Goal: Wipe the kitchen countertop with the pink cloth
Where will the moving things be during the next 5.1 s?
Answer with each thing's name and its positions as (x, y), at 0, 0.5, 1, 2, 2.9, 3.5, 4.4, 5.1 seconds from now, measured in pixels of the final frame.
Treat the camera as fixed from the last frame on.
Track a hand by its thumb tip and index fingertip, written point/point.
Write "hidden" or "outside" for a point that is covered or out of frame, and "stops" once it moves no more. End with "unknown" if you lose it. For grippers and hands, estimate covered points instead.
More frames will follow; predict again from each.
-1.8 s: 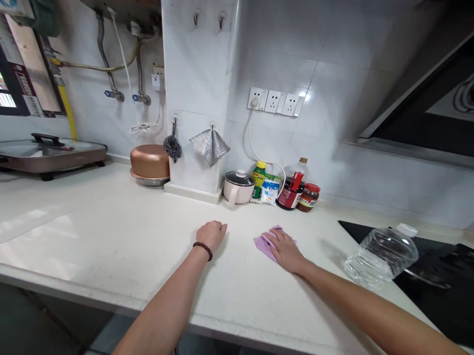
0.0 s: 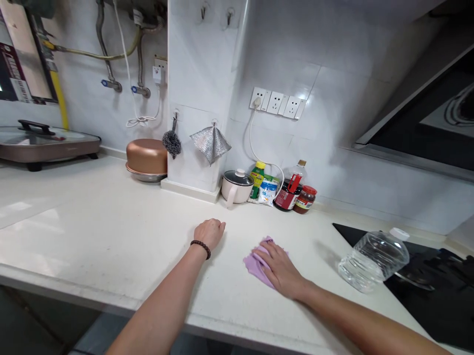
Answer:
pink cloth: (262, 263) (252, 245) (240, 212) (252, 256) (238, 250) (243, 264) (225, 224) (292, 236)
left hand: (223, 224)/(220, 235) (225, 224)/(221, 236) (224, 224)/(220, 236) (225, 223)/(222, 235) (219, 222)/(216, 233) (221, 216)/(218, 228) (217, 216)/(215, 226) (217, 218)/(214, 232)
right hand: (261, 268)/(253, 252) (250, 251)/(244, 239) (236, 213)/(236, 207) (250, 263)/(243, 248) (235, 254)/(229, 241) (241, 273)/(233, 256) (213, 235)/(211, 224) (289, 235)/(286, 228)

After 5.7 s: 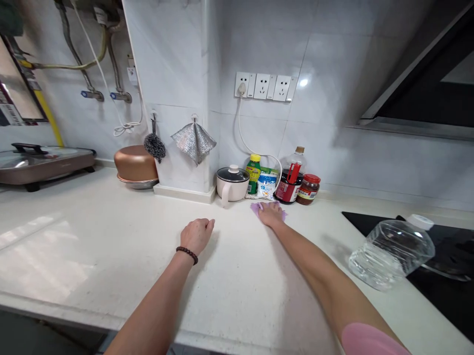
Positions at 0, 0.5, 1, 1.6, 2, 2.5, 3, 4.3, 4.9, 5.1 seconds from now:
pink cloth: (266, 210) (275, 215) (307, 220) (318, 264) (311, 254) (288, 217) (291, 247) (397, 297) stops
clear plastic water bottle: (391, 251) (391, 251) (391, 251) (391, 251) (391, 251) (391, 251) (391, 251) (388, 248) (287, 226) (247, 229)
left hand: (212, 221)/(209, 235) (208, 222)/(204, 238) (208, 221)/(204, 236) (209, 221)/(208, 236) (211, 222)/(209, 236) (210, 221)/(209, 235) (207, 221)/(205, 236) (414, 266)/(361, 221) (293, 239)/(278, 219) (250, 242)/(246, 217)
right hand: (259, 208)/(261, 203) (271, 213)/(269, 207) (300, 216)/(300, 211) (317, 267)/(309, 252) (307, 257)/(301, 244) (282, 215)/(283, 209) (288, 249)/(282, 237) (398, 301)/(381, 281) (395, 300)/(378, 280) (394, 299)/(377, 280)

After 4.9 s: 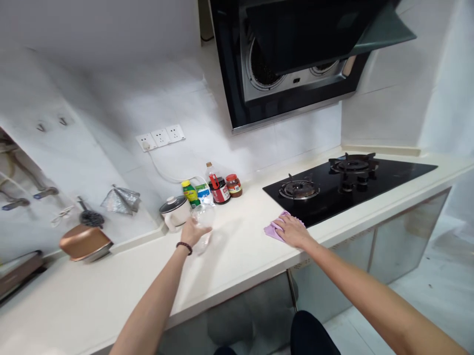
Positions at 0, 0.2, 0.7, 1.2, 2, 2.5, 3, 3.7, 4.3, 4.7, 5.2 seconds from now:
pink cloth: (281, 227) (281, 227) (281, 227) (283, 226) (189, 247) (203, 228) (246, 206) (156, 257) (241, 208) (251, 194) (259, 207)
clear plastic water bottle: (202, 223) (175, 240) (183, 235) (111, 271) (88, 288) stops
left hand: (209, 229)/(199, 221) (182, 247)/(175, 232) (188, 250)/(178, 235) (127, 262)/(106, 272) (138, 295)/(144, 288) (148, 260)/(151, 272) (155, 258)/(158, 269) (149, 262)/(153, 272) (153, 263)/(146, 278) (152, 263)/(145, 277) (149, 264)/(148, 276)
right hand: (276, 230)/(273, 223) (276, 229)/(273, 223) (276, 229)/(273, 223) (278, 229)/(276, 221) (183, 250)/(187, 244) (199, 229)/(200, 225) (239, 205)/(244, 201) (157, 261)/(155, 253) (241, 208)/(240, 205) (251, 196)/(251, 195) (259, 208)/(261, 202)

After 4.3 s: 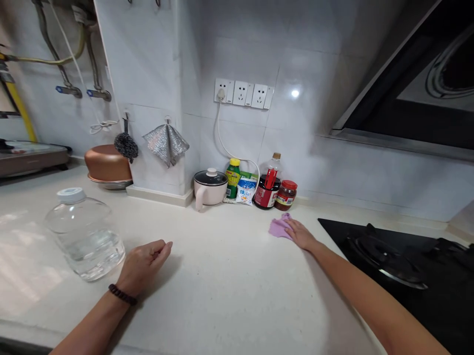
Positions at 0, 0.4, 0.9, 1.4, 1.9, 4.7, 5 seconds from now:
pink cloth: (284, 228) (300, 217) (310, 242) (347, 309) (274, 303) (288, 296) (274, 303)
left hand: (169, 245)/(153, 260) (167, 242)/(152, 257) (163, 241)/(156, 255) (161, 242)/(155, 255) (163, 241)/(157, 253) (190, 276)/(188, 260) (275, 297)/(263, 265)
right hand: (285, 229)/(282, 222) (300, 220)/(298, 217) (314, 246)/(314, 237) (352, 318)/(347, 293) (273, 315)/(275, 283) (275, 291)/(282, 269) (293, 291)/(289, 262)

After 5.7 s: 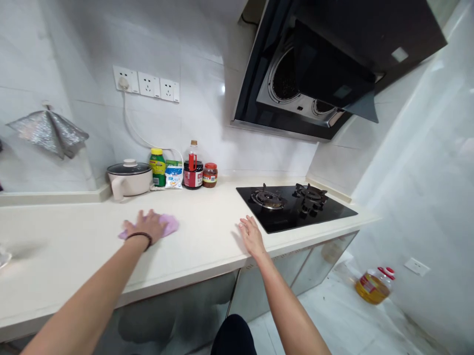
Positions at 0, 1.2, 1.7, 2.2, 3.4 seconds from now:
pink cloth: (154, 227) (202, 221) (106, 221) (82, 239) (149, 240)
left hand: (164, 221)/(161, 218) (208, 218)/(208, 212) (120, 213)/(113, 213) (93, 228)/(90, 227) (157, 238)/(158, 227)
right hand: (241, 225)/(239, 222) (238, 233)/(241, 228) (239, 231)/(238, 230) stops

